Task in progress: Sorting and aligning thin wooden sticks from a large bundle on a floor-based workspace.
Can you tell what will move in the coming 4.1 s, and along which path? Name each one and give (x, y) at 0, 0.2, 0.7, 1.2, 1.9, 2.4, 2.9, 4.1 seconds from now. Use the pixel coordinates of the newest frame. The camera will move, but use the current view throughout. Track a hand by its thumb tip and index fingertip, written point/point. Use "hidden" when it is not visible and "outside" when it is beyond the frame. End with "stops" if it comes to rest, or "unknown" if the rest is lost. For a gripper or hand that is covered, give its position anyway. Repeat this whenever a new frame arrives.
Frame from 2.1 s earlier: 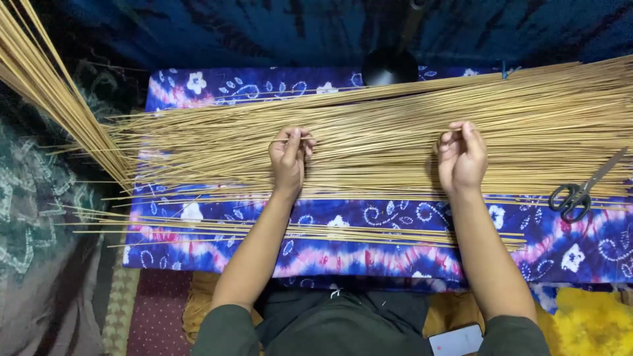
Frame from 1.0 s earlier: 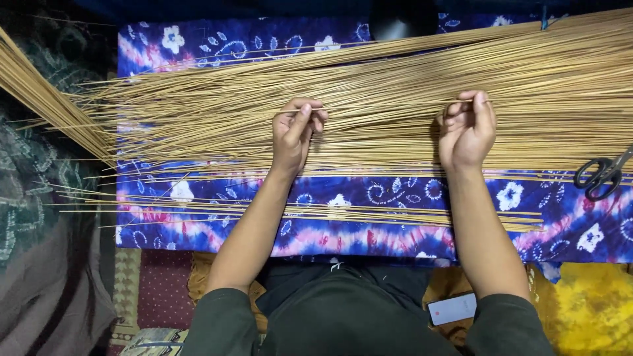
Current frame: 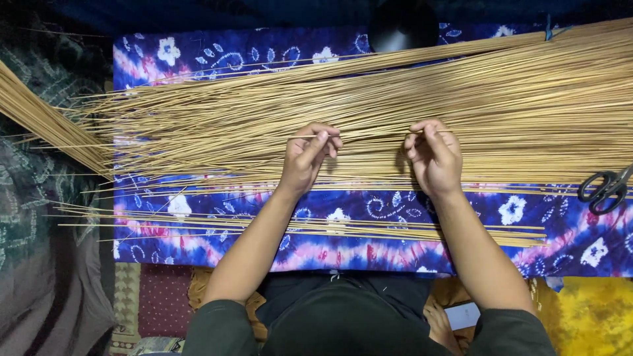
long thin wooden stick: (271, 138) (276, 134) (277, 137) (274, 142) (270, 131) (266, 124) (266, 134) (267, 137)
left hand: (325, 132)/(337, 131) (312, 128)/(327, 127) (317, 130)/(331, 130) (323, 133)/(338, 134) (301, 125)/(319, 124) (280, 118)/(297, 118) (289, 125)/(306, 128) (294, 125)/(306, 130)
right hand: (432, 125)/(418, 128) (476, 118)/(458, 119) (458, 121)/(445, 121) (441, 123)/(428, 125) (476, 117)/(458, 118) (480, 112)/(460, 113) (472, 114)/(451, 116) (475, 115)/(448, 117)

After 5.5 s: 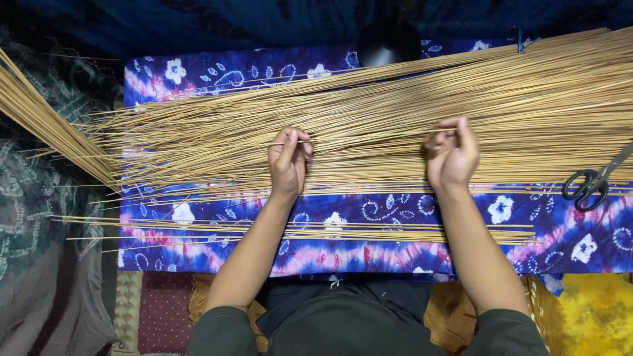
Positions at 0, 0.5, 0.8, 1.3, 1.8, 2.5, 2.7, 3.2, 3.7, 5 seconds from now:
long thin wooden stick: (268, 145) (270, 146) (269, 142) (268, 149) (270, 148) (266, 157) (266, 161) (271, 169) (271, 178) (272, 177)
left hand: (294, 133)/(307, 138) (297, 133)/(309, 138) (296, 131)/(307, 134) (311, 135)/(320, 148) (305, 136)/(310, 148) (290, 151)/(302, 149) (290, 154)/(300, 151) (292, 163)/(307, 163) (301, 165)/(319, 169) (310, 164)/(321, 169)
right hand: (468, 120)/(446, 123) (465, 118)/(447, 122) (459, 120)/(444, 116) (447, 120)/(435, 139) (438, 129)/(432, 135) (459, 129)/(440, 130) (458, 131)/(440, 134) (482, 143)/(461, 145) (441, 154)/(427, 160) (438, 156)/(422, 159)

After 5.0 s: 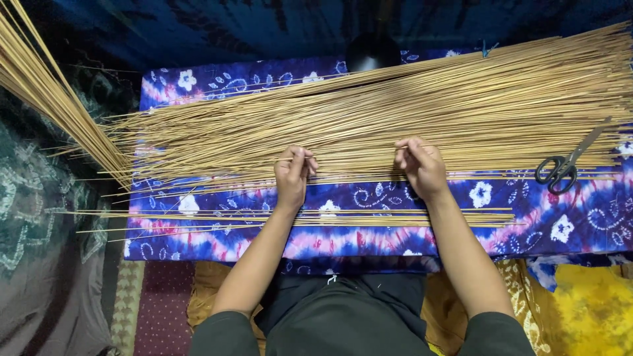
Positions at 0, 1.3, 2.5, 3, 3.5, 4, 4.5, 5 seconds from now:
left hand: (300, 147)/(309, 154) (297, 150)/(307, 156) (273, 146)/(287, 148) (287, 147)/(296, 150) (292, 147)/(300, 147) (298, 148)/(304, 148) (299, 149)/(306, 153) (291, 146)/(302, 162)
right hand: (413, 139)/(400, 144) (433, 133)/(417, 140) (453, 141)/(439, 139) (434, 137)/(418, 139) (441, 134)/(423, 136) (428, 140)/(415, 140) (424, 138)/(414, 143) (415, 142)/(407, 148)

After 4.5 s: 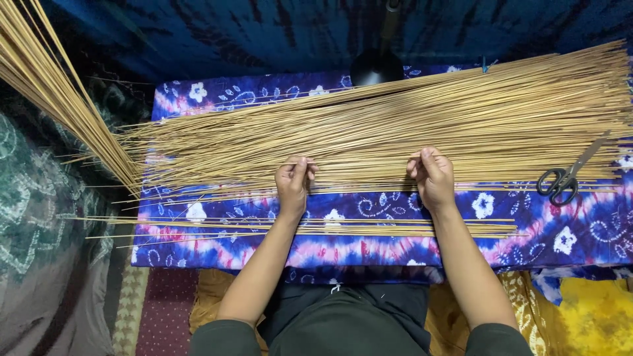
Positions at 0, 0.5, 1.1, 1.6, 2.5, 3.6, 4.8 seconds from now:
left hand: (304, 158)/(311, 161) (296, 154)/(307, 170) (296, 157)/(303, 177) (303, 161)/(312, 162) (289, 155)/(301, 160) (303, 157)/(302, 160) (301, 157)/(299, 160)
right hand: (425, 150)/(416, 154) (416, 153)/(409, 158) (415, 153)/(413, 163) (424, 148)/(421, 156) (430, 148)/(423, 152) (429, 154)/(420, 158) (427, 160)/(420, 166)

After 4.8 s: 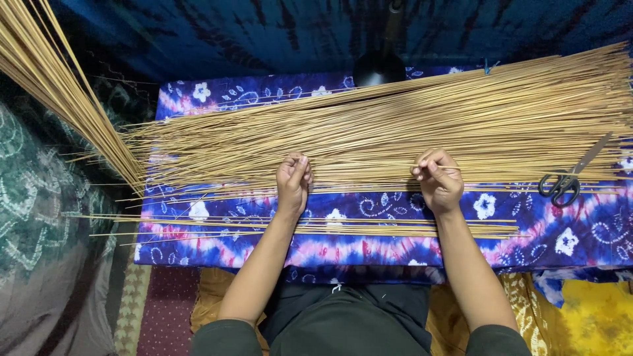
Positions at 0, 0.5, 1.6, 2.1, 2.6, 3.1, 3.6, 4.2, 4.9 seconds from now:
long thin wooden stick: (272, 163) (272, 163) (270, 164) (270, 166) (267, 167) (269, 168) (261, 175) (257, 189) (259, 195)
left hand: (305, 156)/(303, 160) (306, 156)/(306, 159) (306, 157)/(305, 166) (306, 157)/(307, 174) (312, 158)/(311, 174) (297, 157)/(301, 170) (323, 162)/(322, 175) (337, 172)/(346, 179) (341, 177)/(339, 188)
right hand: (431, 161)/(424, 167) (432, 162)/(424, 167) (426, 163)/(418, 166) (428, 161)/(420, 164) (420, 165)/(412, 169) (435, 154)/(423, 156) (409, 167)/(399, 165) (400, 172)/(391, 174) (402, 173)/(394, 176)

